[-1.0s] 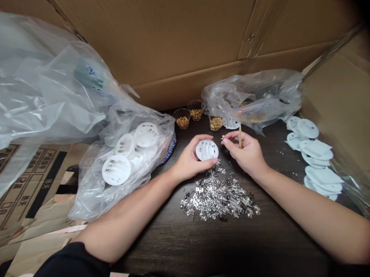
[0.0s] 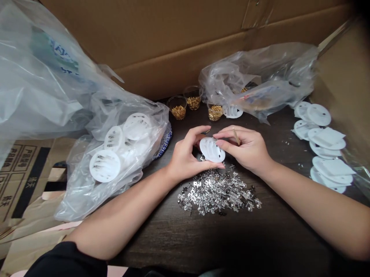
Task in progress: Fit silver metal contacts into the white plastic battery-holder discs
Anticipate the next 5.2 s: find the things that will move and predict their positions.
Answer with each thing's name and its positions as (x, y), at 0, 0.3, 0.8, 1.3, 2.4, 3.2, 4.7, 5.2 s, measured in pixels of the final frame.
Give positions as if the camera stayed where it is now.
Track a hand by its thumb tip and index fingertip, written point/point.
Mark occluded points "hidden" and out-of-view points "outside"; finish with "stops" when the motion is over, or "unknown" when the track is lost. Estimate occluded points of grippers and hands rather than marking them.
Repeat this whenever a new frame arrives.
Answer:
white plastic battery-holder disc: (212, 150) (212, 150) (213, 151) (212, 150) (205, 140) (206, 156) (201, 156) (199, 150)
thin wooden stick: (236, 138) (235, 137) (232, 140) (232, 140) (240, 140) (224, 166) (212, 171) (233, 121)
left hand: (224, 172)/(210, 129) (224, 172)/(210, 130) (224, 173)/(212, 131) (224, 173)/(211, 131) (199, 139)/(201, 133) (189, 131)/(212, 153) (193, 126)/(208, 150) (196, 127)/(207, 142)
right hand: (217, 142)/(214, 137) (216, 142)/(212, 137) (216, 144)/(211, 141) (216, 143)/(213, 142) (219, 143)/(214, 137) (210, 160)/(202, 155) (206, 178)/(204, 150) (225, 130)/(213, 124)

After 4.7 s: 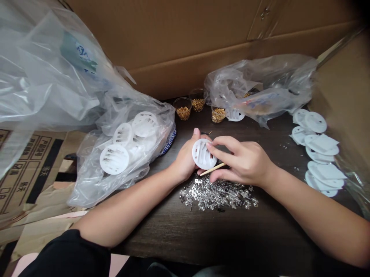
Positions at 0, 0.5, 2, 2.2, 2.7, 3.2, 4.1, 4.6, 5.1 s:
thin wooden stick: (214, 168) (236, 123) (220, 119) (220, 119) (214, 122) (215, 120) (217, 124) (228, 116) (225, 123)
left hand: (199, 126)/(211, 149) (201, 128)/(210, 142) (200, 130)/(202, 142) (199, 130)/(202, 143) (199, 134)/(202, 144) (198, 132)/(200, 144) (193, 126)/(204, 144) (192, 126)/(206, 147) (192, 128)/(208, 146)
right hand: (208, 175)/(207, 149) (228, 131)/(217, 125) (242, 86)/(223, 128) (236, 87)/(224, 128) (205, 99)/(214, 134) (203, 102)/(214, 131) (214, 100)/(218, 135) (228, 84)/(231, 124) (220, 103)/(227, 129)

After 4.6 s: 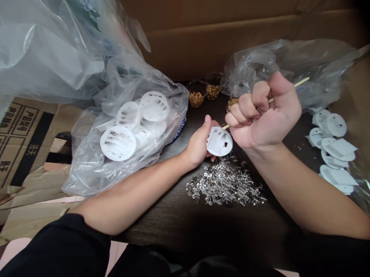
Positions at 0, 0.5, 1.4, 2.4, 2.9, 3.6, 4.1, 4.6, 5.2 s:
white plastic battery-holder disc: (220, 142) (218, 141) (220, 141) (235, 152) (234, 153) (237, 158) (234, 157) (240, 153) (217, 125)
thin wooden stick: (267, 102) (262, 110) (270, 97) (266, 178) (260, 171) (274, 176) (262, 153) (279, 133) (258, 138)
left hand: (211, 112)/(222, 138) (210, 115)/(223, 137) (214, 113)/(226, 136) (243, 162)/(228, 147) (238, 159)/(222, 149) (237, 159)/(228, 151) (238, 154)/(220, 162) (238, 140)/(228, 151) (212, 118)/(209, 129)
right hand: (289, 55)/(265, 113) (268, 83)/(258, 119) (276, 55)/(267, 106) (247, 155)/(246, 148) (245, 152)/(239, 151) (250, 160)/(245, 154) (246, 151)/(241, 138) (247, 136)/(241, 124) (242, 147)/(241, 147)

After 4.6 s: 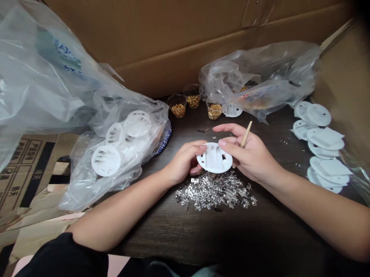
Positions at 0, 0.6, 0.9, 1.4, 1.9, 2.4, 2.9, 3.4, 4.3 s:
white plastic battery-holder disc: (214, 158) (194, 134) (197, 131) (199, 133) (213, 143) (219, 154) stops
thin wooden stick: (246, 135) (237, 141) (229, 153) (229, 152) (261, 136) (246, 149) (236, 157) (230, 167) (221, 173)
small silver metal contact: hidden hidden (217, 159) (217, 156) (221, 136) (214, 144) hidden hidden hidden
left hand: (209, 147)/(205, 158) (189, 129)/(188, 138) (192, 127)/(193, 136) (195, 129)/(196, 133) (213, 140)/(214, 133) (223, 161)/(222, 143) (222, 161)/(223, 144) (222, 160)/(223, 146) (223, 167)/(223, 147)
right hand: (218, 142)/(214, 131) (223, 151)/(224, 151) (220, 163)/(219, 160) (220, 157)/(219, 161) (225, 135)/(225, 133) (217, 147)/(213, 145) (215, 151)/(209, 149) (219, 153)/(211, 149) (219, 155)/(215, 151)

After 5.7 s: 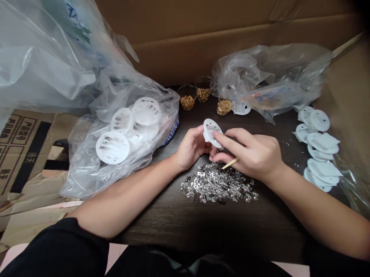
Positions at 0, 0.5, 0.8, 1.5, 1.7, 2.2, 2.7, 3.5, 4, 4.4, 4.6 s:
white plastic battery-holder disc: (213, 133) (219, 138) (219, 142) (223, 144) (224, 147) (221, 147) (225, 155) (222, 153) (222, 157) (219, 149) (219, 148)
thin wooden stick: (231, 162) (260, 113) (255, 117) (274, 102) (245, 140) (257, 168) (242, 144) (227, 146) (226, 151) (242, 140) (243, 136)
left hand: (207, 124)/(219, 138) (211, 129)/(215, 143) (213, 135)/(215, 147) (223, 154)/(220, 143) (226, 162)/(225, 142) (228, 153)/(220, 152) (227, 155)/(217, 157) (226, 156)/(215, 157) (227, 160)/(216, 158) (224, 148)/(211, 153) (222, 144)/(212, 153)
right hand: (224, 153)/(221, 139) (281, 68)/(226, 107) (265, 83)/(214, 111) (247, 94)/(241, 117) (222, 142)/(226, 149) (233, 157)/(242, 155) (245, 148)/(234, 133) (230, 155)/(222, 138) (230, 160)/(220, 145) (227, 148)/(226, 142) (227, 143)/(226, 144)

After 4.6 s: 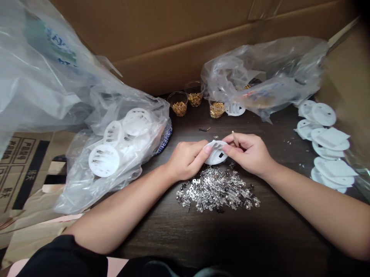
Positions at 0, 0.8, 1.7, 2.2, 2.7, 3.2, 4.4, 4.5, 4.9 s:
white plastic battery-holder disc: (216, 152) (212, 146) (207, 143) (200, 104) (138, 125) stops
thin wooden stick: (235, 139) (227, 133) (233, 132) (221, 85) (127, 118) (325, 113) (236, 123) (242, 124) (242, 130)
white plastic battery-holder disc: (331, 138) (331, 138) (331, 138) (331, 138) (331, 138) (333, 141) (222, 142) (221, 141) (216, 139)
left hand: (213, 150)/(205, 159) (210, 140)/(207, 142) (206, 140)/(202, 142) (186, 123)/(197, 131) (192, 127)/(198, 135) (192, 137)/(199, 134) (212, 144)/(209, 139) (211, 143)/(208, 140) (210, 139)/(209, 135)
right hand: (219, 148)/(220, 149) (215, 142)/(215, 146) (215, 138)/(219, 142) (195, 106)/(199, 105) (122, 126)/(121, 121) (308, 124)/(313, 119) (231, 131)/(218, 134) (231, 131)/(217, 133) (228, 132)/(217, 123)

